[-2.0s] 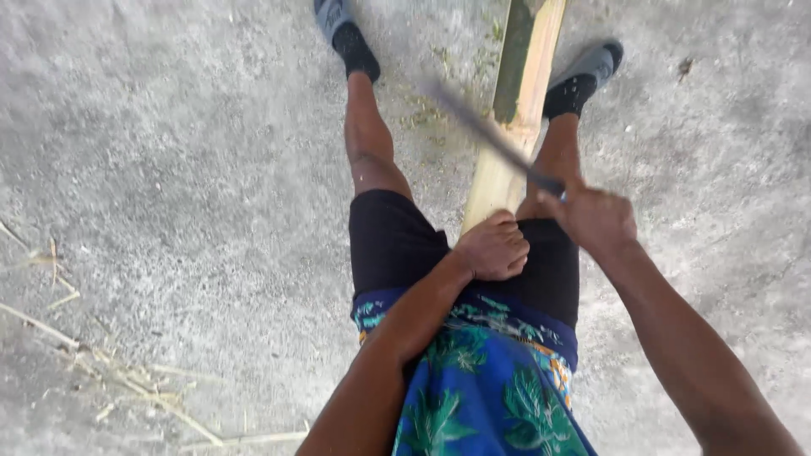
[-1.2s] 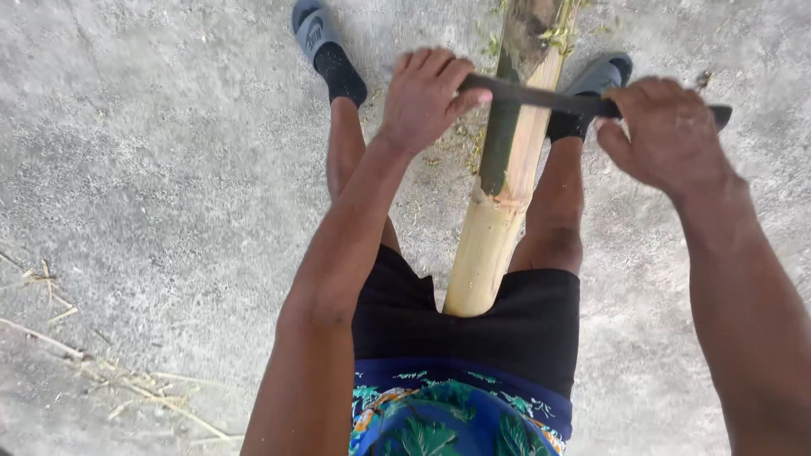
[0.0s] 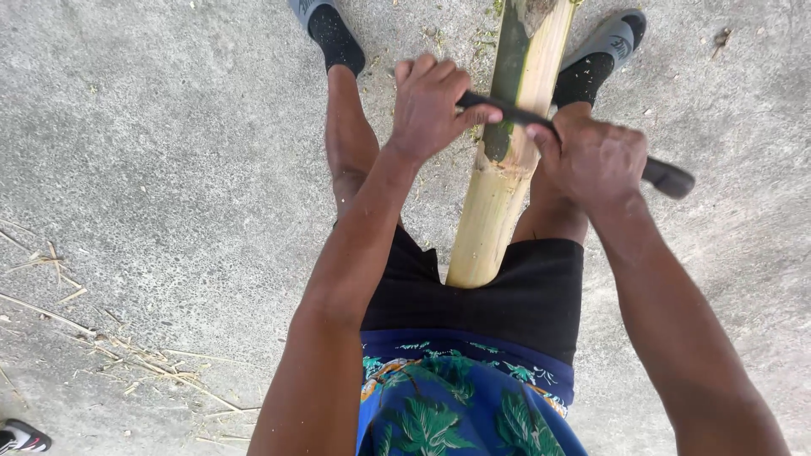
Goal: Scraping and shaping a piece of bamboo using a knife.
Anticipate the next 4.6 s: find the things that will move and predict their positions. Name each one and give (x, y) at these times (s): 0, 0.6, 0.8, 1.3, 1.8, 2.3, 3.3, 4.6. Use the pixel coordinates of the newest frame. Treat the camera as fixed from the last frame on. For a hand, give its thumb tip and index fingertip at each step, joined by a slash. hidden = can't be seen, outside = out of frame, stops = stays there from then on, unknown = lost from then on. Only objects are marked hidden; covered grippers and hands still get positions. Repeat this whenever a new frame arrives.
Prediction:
long dark-handled machete knife: (530, 120) (566, 32) (563, 38) (532, 152) (545, 121) (548, 104) (524, 167) (519, 157)
left hand: (498, 123)/(457, 104) (535, 40)/(480, 20) (529, 50)/(486, 20) (500, 156)/(461, 143) (518, 125)/(475, 108) (530, 107)/(482, 79) (519, 163)/(483, 124) (505, 167)/(474, 132)
right hand: (528, 127)/(570, 145) (580, 52)/(619, 65) (574, 62)/(617, 75) (532, 160)/(571, 172) (545, 129)/(588, 145) (549, 121)/(588, 141) (530, 180)/(549, 195) (523, 176)/(543, 194)

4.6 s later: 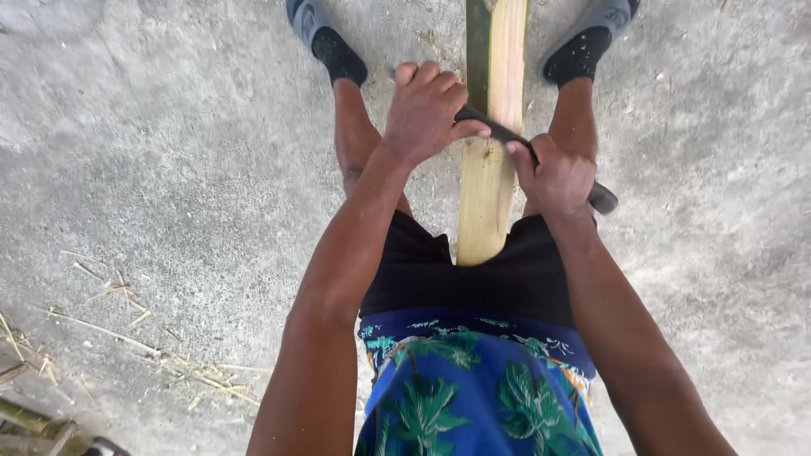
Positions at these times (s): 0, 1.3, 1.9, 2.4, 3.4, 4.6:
long dark-handled machete knife: (503, 134) (529, 139) (538, 140) (520, 118) (510, 114) (509, 83)
left hand: (488, 146)/(455, 117) (451, 180)/(444, 172) (457, 183)/(450, 172) (446, 166)/(439, 162) (428, 138)/(426, 135) (454, 85)/(419, 80)
right hand: (511, 153)/(534, 168) (564, 103)/(578, 118) (560, 100)/(582, 111) (567, 102)/(578, 104) (562, 106)/(578, 109) (539, 98)/(591, 114)

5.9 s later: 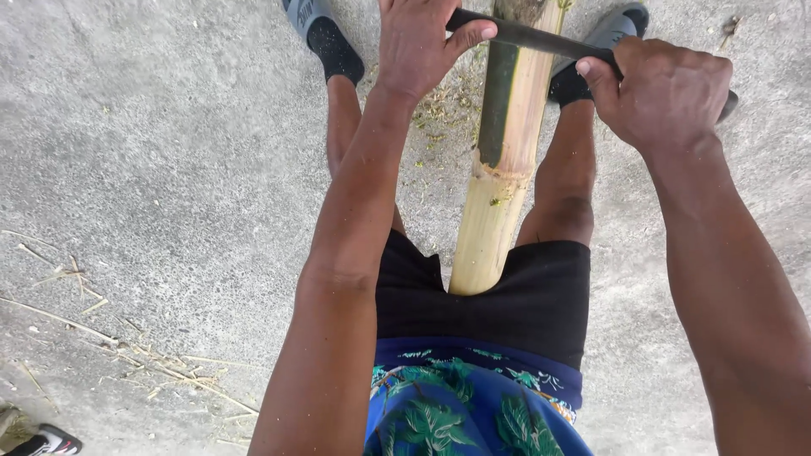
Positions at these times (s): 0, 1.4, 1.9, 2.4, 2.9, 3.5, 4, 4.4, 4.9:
long dark-handled machete knife: (558, 46) (537, 168) (526, 211) (523, 182) (521, 185) (525, 157) (525, 168) (515, 233) (513, 226)
left hand: (496, 38)/(467, 5) (481, 165)/(446, 149) (477, 206)/(447, 187) (445, 163)/(421, 172) (436, 162)/(423, 170) (433, 136)/(431, 138) (436, 144)/(433, 145) (435, 203)/(431, 204) (430, 201)/(426, 201)
right hand: (590, 74)/(639, 97) (555, 191)/(590, 198) (547, 227)/(577, 232) (565, 183)/(589, 198) (570, 188)/(585, 206) (580, 152)/(593, 172) (581, 162)/(590, 183) (564, 216)/(576, 231) (569, 210)/(579, 226)

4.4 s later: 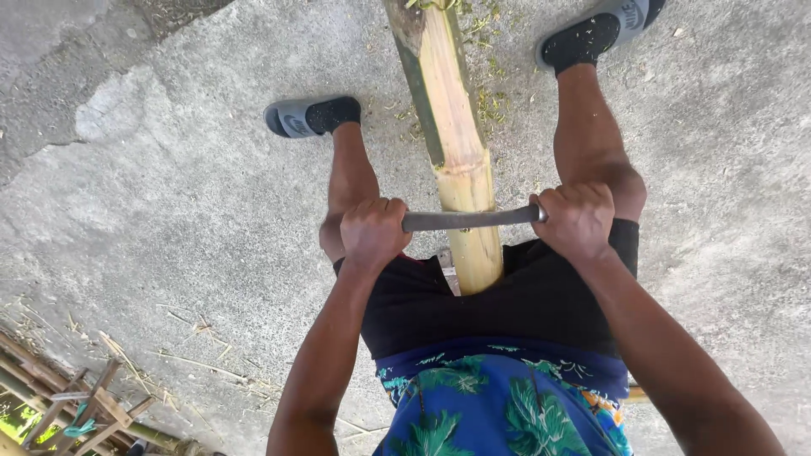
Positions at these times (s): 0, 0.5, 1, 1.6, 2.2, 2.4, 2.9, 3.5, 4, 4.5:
long dark-handled machete knife: (484, 219) (480, 212) (479, 201) (461, 96) (478, 150) (489, 184) (486, 193) (495, 221) (488, 204) (473, 47)
left hand: (402, 210)/(396, 213) (399, 209)/(393, 211) (397, 204)/(394, 204) (368, 116)/(363, 117) (391, 162)/(385, 166) (399, 182)/(393, 185) (401, 186)/(396, 193) (414, 213)/(411, 217) (407, 200)/(403, 202) (361, 80)/(356, 85)
right hand: (533, 189)/(548, 201) (534, 183)/(548, 196) (538, 186)/(545, 191) (534, 71)/(544, 86) (553, 134)/(559, 149) (553, 164)/(556, 177) (537, 172)/(557, 194) (554, 196)/(562, 214) (544, 181)/(554, 200) (576, 1)/(580, 17)

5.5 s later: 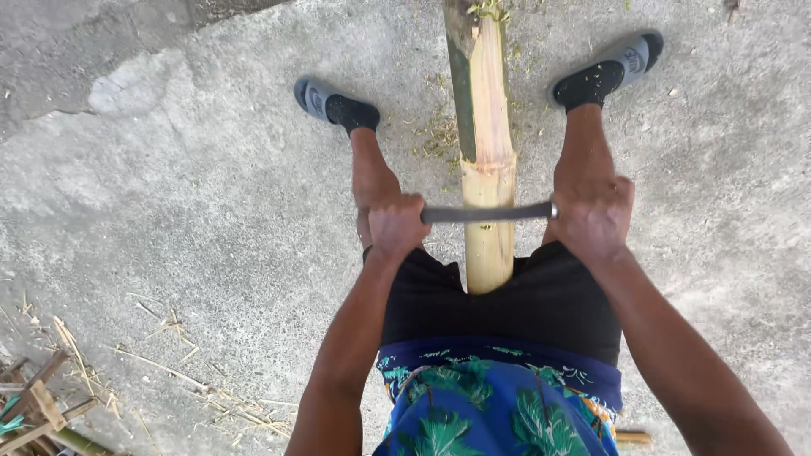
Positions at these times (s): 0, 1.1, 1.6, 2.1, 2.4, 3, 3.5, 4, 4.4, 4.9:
long dark-handled machete knife: (502, 214) (497, 127) (504, 183) (504, 208) (500, 136) (507, 208) (511, 73) (510, 147) (507, 152) (505, 158)
left hand: (420, 207)/(415, 210) (412, 133)/(404, 135) (419, 169)/(412, 181) (423, 197)/(418, 198) (414, 143)/(408, 141) (430, 205)/(425, 206) (445, 94)/(406, 85) (450, 153)/(418, 150) (453, 153)/(421, 147) (457, 161)/(423, 152)
right hand: (559, 197)/(567, 208) (579, 117)/(578, 130) (572, 162)/(573, 173) (561, 189)/(562, 192) (560, 130)/(566, 143) (569, 188)/(571, 194) (544, 97)/(582, 81) (544, 148)/(593, 151) (547, 154)/(593, 165) (541, 167)/(581, 177)

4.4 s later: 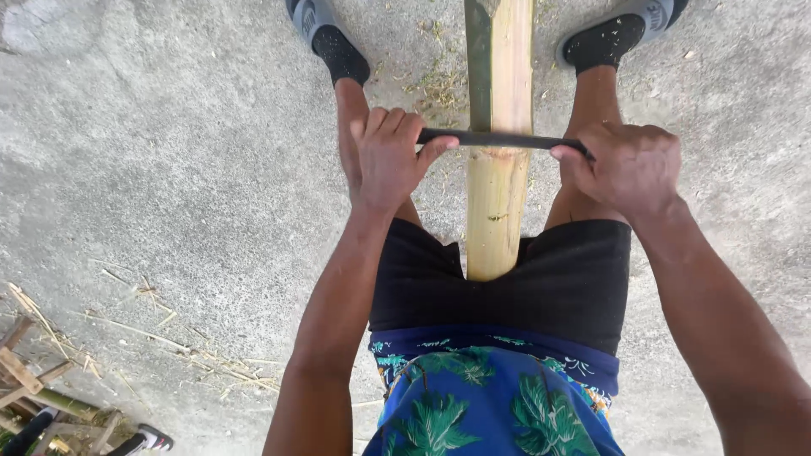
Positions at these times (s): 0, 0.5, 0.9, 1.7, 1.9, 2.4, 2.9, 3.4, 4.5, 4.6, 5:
long dark-handled machete knife: (513, 139) (510, 146) (513, 155) (510, 156) (512, 105) (501, 98) (504, 111) (504, 120) (512, 95) (514, 118) (513, 128)
left hand: (455, 140)/(418, 129) (459, 148)/(421, 135) (458, 146)/(422, 129) (458, 156)/(421, 137) (457, 108)/(414, 100) (447, 107)/(407, 98) (445, 121)/(408, 116) (448, 131)/(413, 122) (465, 98)/(422, 85) (468, 109)/(427, 93) (475, 113)/(439, 84)
right hand: (556, 144)/(602, 157) (547, 157)/(588, 168) (546, 153)/(583, 161) (541, 170)/(574, 175) (549, 130)/(593, 144) (543, 122)/(586, 138) (548, 122)/(596, 130) (543, 134)/(583, 140) (546, 123)/(577, 135) (546, 137)/(573, 148) (542, 149)/(561, 160)

